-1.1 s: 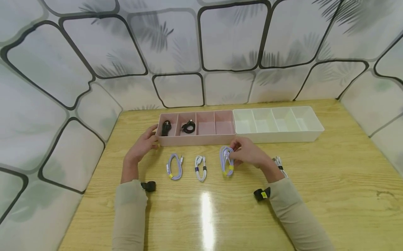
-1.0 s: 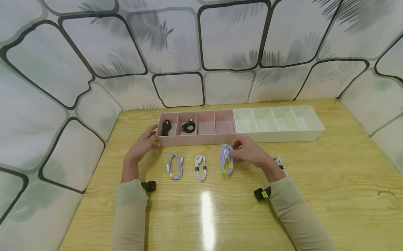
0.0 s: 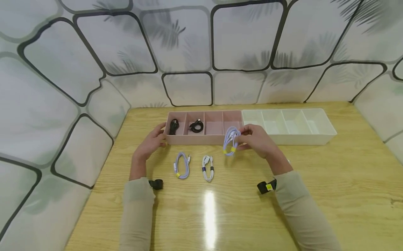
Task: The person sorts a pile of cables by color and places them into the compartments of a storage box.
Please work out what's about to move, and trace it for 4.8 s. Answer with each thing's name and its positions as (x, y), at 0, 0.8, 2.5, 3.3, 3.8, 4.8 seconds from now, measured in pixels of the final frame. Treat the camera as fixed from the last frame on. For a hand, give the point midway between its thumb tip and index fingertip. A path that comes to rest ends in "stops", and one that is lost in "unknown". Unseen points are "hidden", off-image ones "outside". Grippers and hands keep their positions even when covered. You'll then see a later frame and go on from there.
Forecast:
coiled purple cable with yellow tie: (231, 141) (216, 122) (208, 128) stops
right hand: (236, 137) (224, 118) (206, 117) (207, 115) (211, 111) (213, 112)

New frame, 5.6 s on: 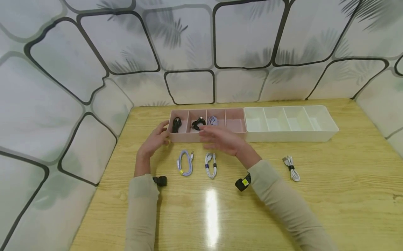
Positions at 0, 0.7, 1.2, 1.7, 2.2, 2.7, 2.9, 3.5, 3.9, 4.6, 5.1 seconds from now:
coiled purple cable with yellow tie: (185, 163) (185, 163) (185, 163) (185, 163) (186, 163) (187, 163) (187, 162) (189, 158) (191, 154) (214, 128) (232, 119)
right hand: (201, 128) (191, 144) (186, 150) (184, 153) (186, 154) (184, 150) (186, 149) (191, 145) (194, 147) (218, 122) (238, 115)

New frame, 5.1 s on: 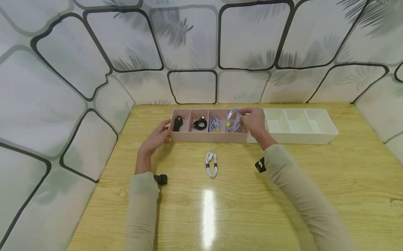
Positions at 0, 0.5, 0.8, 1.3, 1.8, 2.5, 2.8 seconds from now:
right hand: (240, 116) (238, 114) (238, 117) (237, 117) (230, 114) (230, 106) (229, 107)

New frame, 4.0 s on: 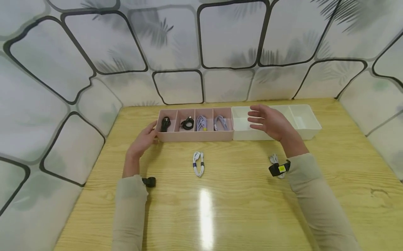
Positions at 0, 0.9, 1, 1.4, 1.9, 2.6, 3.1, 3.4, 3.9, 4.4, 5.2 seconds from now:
white cable with black tie: (275, 162) (275, 162) (275, 162) (275, 162) (275, 162) (275, 166) (272, 163) (269, 156) (267, 144) (263, 123) (247, 114)
right hand: (253, 108) (271, 124) (274, 126) (278, 132) (276, 150) (269, 162) (266, 157) (264, 151) (264, 138) (262, 120) (247, 109)

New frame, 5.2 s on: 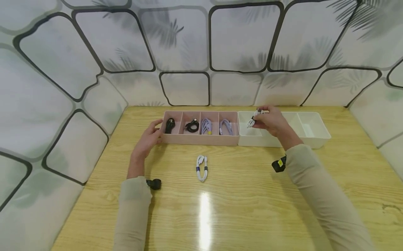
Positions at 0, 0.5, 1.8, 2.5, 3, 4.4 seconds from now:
white cable with black tie: (254, 119) (245, 124) (245, 128) stops
right hand: (255, 114) (246, 116) (247, 115) (248, 112) (251, 111) (232, 134)

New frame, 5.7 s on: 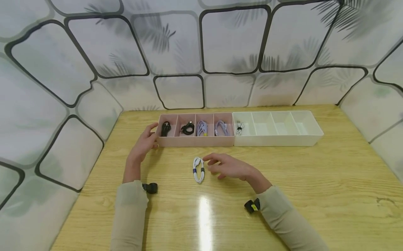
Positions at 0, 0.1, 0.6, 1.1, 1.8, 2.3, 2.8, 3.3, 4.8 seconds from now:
white cable with blue ties: (198, 170) (198, 170) (198, 170) (199, 170) (202, 171) (213, 171) (224, 170) (230, 157) (259, 132)
right hand: (205, 164) (205, 164) (204, 165) (198, 164) (202, 171) (215, 171) (223, 163) (228, 152) (261, 127)

